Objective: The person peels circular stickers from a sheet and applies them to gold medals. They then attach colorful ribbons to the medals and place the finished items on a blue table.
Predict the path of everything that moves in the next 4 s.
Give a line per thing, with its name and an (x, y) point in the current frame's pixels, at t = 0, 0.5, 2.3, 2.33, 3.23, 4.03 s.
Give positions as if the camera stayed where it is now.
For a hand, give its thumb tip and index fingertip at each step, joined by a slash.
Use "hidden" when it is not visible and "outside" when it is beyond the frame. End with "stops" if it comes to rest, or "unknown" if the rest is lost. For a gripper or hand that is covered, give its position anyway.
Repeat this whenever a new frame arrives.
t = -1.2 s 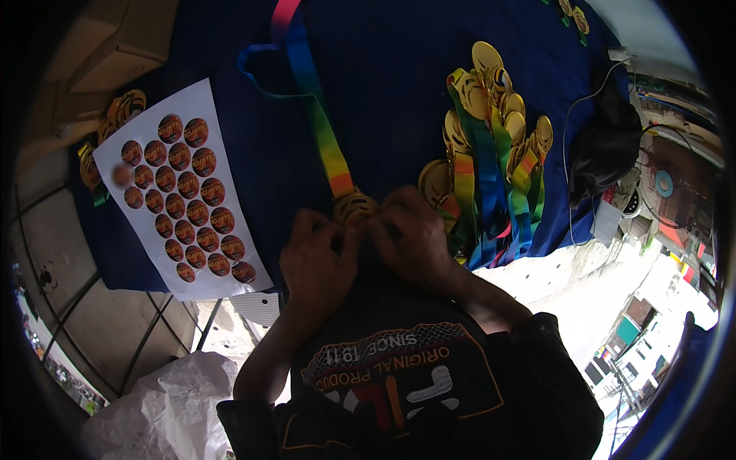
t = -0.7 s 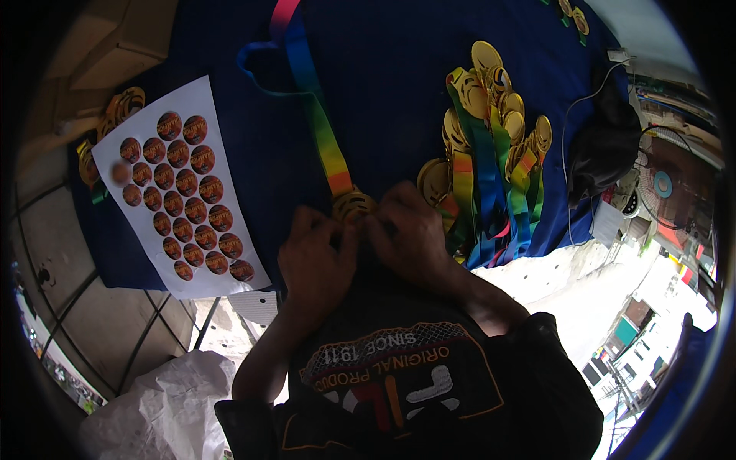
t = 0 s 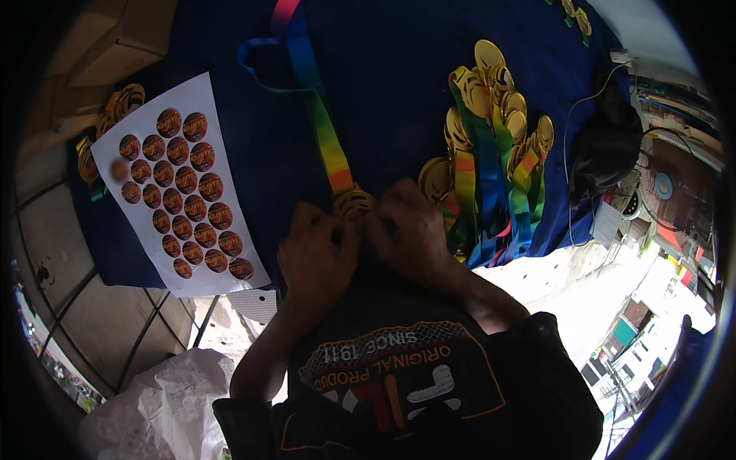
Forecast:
gold medal with rainbow ribbon: (354, 206) (355, 206) (354, 210) (353, 209) (329, 188) (330, 187)
round red-orange sticker: (355, 215) hidden hidden hidden (330, 191) (331, 191)
left hand: (356, 224)/(338, 235) (355, 223)/(340, 234) (352, 229)/(337, 238) (351, 229)/(336, 238) (324, 209)/(315, 165) (323, 207)/(318, 169)
right hand: (370, 218)/(381, 218) (370, 218)/(382, 220) (368, 222)/(382, 221) (368, 221)/(383, 220) (365, 188)/(344, 184) (364, 192)/(342, 191)

